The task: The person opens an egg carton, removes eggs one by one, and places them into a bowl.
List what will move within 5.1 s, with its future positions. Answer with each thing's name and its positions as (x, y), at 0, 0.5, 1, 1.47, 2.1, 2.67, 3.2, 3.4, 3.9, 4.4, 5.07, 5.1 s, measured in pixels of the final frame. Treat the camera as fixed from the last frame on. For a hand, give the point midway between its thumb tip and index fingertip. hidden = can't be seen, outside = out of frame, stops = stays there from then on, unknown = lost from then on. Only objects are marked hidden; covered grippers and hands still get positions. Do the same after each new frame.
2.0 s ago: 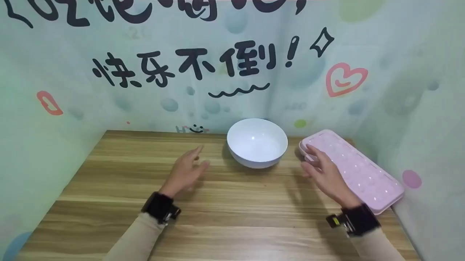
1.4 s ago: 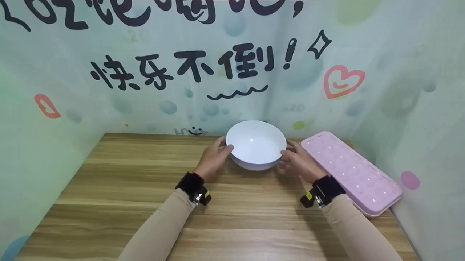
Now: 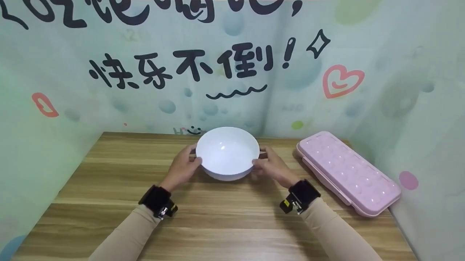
white bowl: (227, 153) (215, 159) (202, 164) (194, 166) (191, 168) stops
left hand: (199, 146) (186, 153) (172, 158) (163, 160) (159, 160) (157, 159) (185, 148) (212, 148) (260, 160) (275, 167) (265, 164) (265, 164)
right hand: (253, 151) (242, 157) (229, 162) (221, 165) (217, 166) (217, 166) (295, 150) (334, 151) (390, 179) (394, 188) (384, 186) (384, 186)

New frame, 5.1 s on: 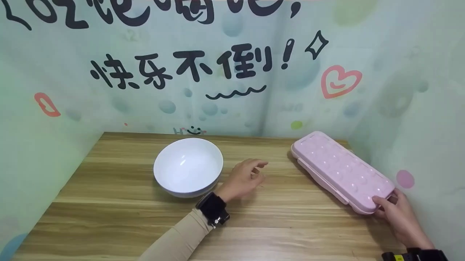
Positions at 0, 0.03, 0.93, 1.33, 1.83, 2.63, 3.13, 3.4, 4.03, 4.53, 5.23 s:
pink plastic egg carton: (343, 172) (342, 172) (317, 173) (304, 174) (295, 175) (284, 175) (280, 173) stops
left hand: (264, 164) (264, 163) (257, 157) (256, 157) (247, 160) (238, 166) (235, 164) (235, 164) (235, 162) (253, 174) (263, 172)
right hand: (382, 186) (381, 186) (361, 176) (347, 173) (337, 170) (324, 164) (319, 160) (318, 159) (317, 156) (312, 155) (296, 179)

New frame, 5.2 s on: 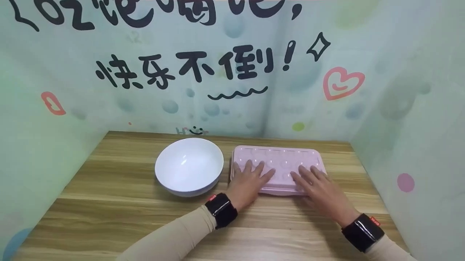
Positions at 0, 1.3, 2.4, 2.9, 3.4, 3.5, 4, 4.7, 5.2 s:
left hand: (263, 173) (270, 167) (269, 170) (265, 175) (250, 173) (247, 172) (239, 172) (241, 164) (237, 170)
right hand: (296, 180) (299, 171) (299, 171) (300, 172) (300, 174) (299, 174) (298, 173) (310, 155) (315, 145)

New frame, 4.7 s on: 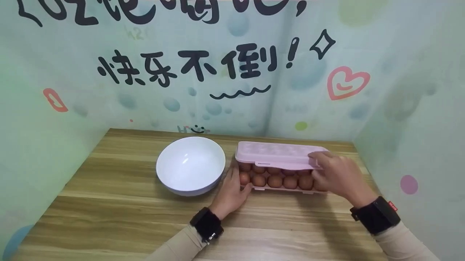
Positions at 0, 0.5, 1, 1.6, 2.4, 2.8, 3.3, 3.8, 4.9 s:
pink plastic egg carton: (284, 167) (281, 171) (280, 166) (280, 160) stops
left hand: (242, 165) (238, 171) (236, 171) stops
right hand: (312, 158) (317, 147) (320, 135) (324, 118) (321, 113) (320, 116) stops

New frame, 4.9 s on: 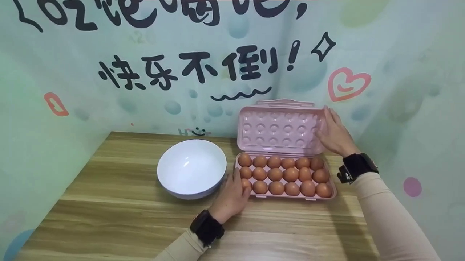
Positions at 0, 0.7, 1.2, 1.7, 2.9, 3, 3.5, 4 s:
brown egg: (246, 186) (246, 186) (246, 186) (246, 186) (242, 185) (241, 184) (249, 166) (255, 157)
left hand: (242, 172) (252, 170) (250, 164) (230, 166) (223, 166) (223, 166) (228, 159) (248, 154)
right hand: (320, 113) (326, 130) (300, 161) (282, 170) (241, 177) (241, 177) (248, 157) (258, 147)

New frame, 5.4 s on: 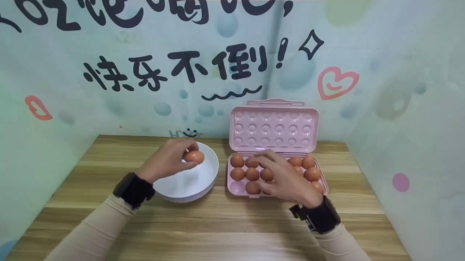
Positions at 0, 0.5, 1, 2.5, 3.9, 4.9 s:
brown egg: (194, 157) (180, 168) (174, 176) hidden (179, 170) (179, 170)
brown egg: (253, 188) (253, 188) (253, 188) (253, 188) (252, 186) (254, 157)
left hand: (196, 153) (181, 162) (173, 168) (222, 160) (234, 171) (243, 157)
right hand: (250, 168) (252, 168) (252, 168) (250, 178) (250, 183) (254, 152)

